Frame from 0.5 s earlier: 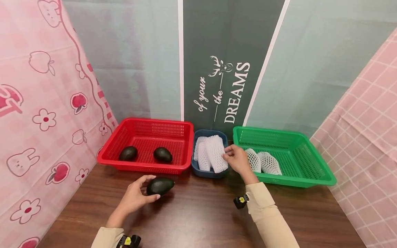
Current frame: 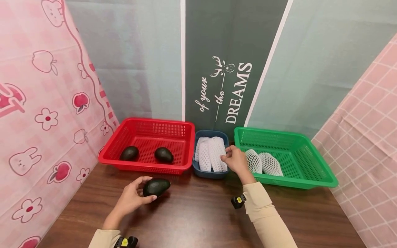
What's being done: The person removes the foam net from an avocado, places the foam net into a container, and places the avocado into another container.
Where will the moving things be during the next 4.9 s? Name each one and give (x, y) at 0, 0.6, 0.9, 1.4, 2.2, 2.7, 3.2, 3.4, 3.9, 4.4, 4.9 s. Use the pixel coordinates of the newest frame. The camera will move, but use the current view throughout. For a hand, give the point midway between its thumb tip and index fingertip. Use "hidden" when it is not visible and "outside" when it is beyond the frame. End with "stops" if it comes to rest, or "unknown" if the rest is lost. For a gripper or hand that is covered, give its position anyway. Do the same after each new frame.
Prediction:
dark green avocado: (156, 187) (157, 182) (157, 177) (156, 170) (153, 158) (139, 142) stops
left hand: (156, 191) (156, 185) (156, 180) (155, 172) (152, 159) (149, 155) (150, 156) (153, 158) (166, 164) (178, 168) (186, 168)
right hand: (228, 155) (221, 161) (216, 162) (208, 164) (196, 165) (194, 167) (195, 169) (197, 169) (204, 169) (213, 169) (218, 169)

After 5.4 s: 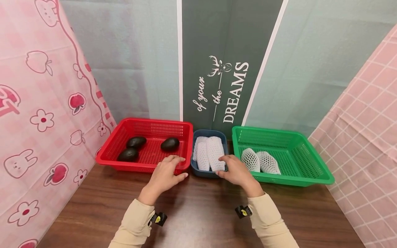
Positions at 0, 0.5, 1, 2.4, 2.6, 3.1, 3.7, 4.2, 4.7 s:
left hand: (189, 169) (194, 170) (200, 172) (213, 184) (213, 186) (214, 188) (219, 189) (223, 192) (222, 192)
right hand: (222, 168) (231, 165) (236, 166) (249, 162) (251, 161) (250, 161) (250, 157) (247, 160) (247, 161)

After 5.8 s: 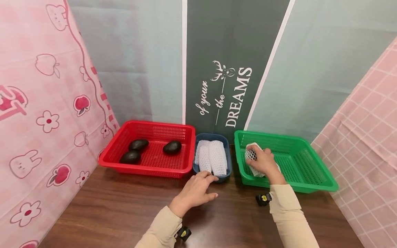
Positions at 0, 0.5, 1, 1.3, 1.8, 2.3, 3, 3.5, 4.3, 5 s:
dark green avocado: (252, 156) (252, 154) (247, 156) (244, 159) (235, 164) (228, 173) (217, 181) (211, 186) (205, 192) (206, 193)
white foam net: (251, 155) (250, 153) (246, 155) (242, 158) (234, 163) (227, 172) (215, 180) (209, 186) (203, 192) (205, 192)
left hand: (221, 189) (213, 188) (205, 187) (201, 187) (195, 188) (188, 190) (179, 191) (174, 192) (172, 197) (170, 193)
right hand: (253, 155) (256, 152) (254, 156) (250, 160) (242, 166) (233, 174) (222, 184) (216, 189) (209, 196) (212, 192)

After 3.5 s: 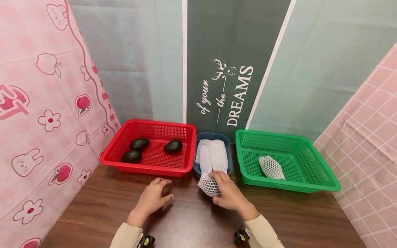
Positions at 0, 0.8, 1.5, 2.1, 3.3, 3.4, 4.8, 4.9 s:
dark green avocado: (211, 186) (205, 192) (206, 192) (210, 193) stops
white foam net: (209, 185) (203, 191) (205, 192) (208, 192) (212, 193) stops
left hand: (174, 192) (172, 196) (170, 192) (178, 194) (193, 190) (194, 190) (204, 192) (205, 193)
right hand: (216, 188) (209, 195) (212, 191) (219, 193) (228, 197) stops

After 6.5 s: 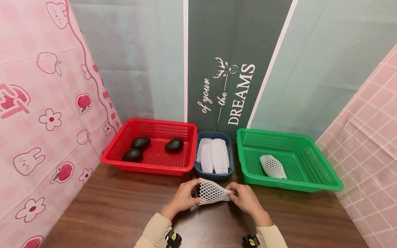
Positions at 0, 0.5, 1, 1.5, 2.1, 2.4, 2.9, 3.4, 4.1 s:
dark green avocado: (208, 191) (207, 190) (205, 190) (205, 191) (204, 191) (206, 191) (205, 193) (203, 194) (196, 192)
white foam net: (213, 192) (215, 191) (217, 192) (217, 192) (217, 191) (216, 193) (214, 195) (217, 195) (222, 193)
right hand: (233, 196) (237, 196) (239, 196) (238, 196) (233, 194) (227, 194) (223, 196) (225, 194) (235, 194)

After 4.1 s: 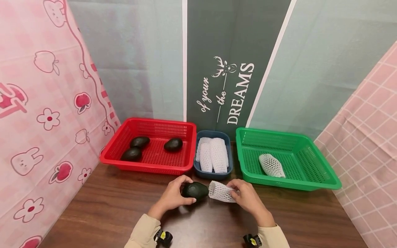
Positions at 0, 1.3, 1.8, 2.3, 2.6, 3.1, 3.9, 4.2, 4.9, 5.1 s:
dark green avocado: (195, 191) (183, 188) (177, 186) (172, 183) (170, 182) (167, 179) (163, 170) (161, 166) (161, 156) (165, 159)
white foam net: (221, 192) (220, 169) (212, 158) (206, 148) (202, 143) stops
left hand: (197, 195) (184, 191) (178, 190) (172, 187) (170, 186) (168, 183) (164, 173) (162, 168) (161, 157) (161, 156)
right hand: (234, 193) (232, 171) (226, 156) (218, 146) (216, 147) (213, 151) (200, 156) (194, 159) (186, 160) (187, 161)

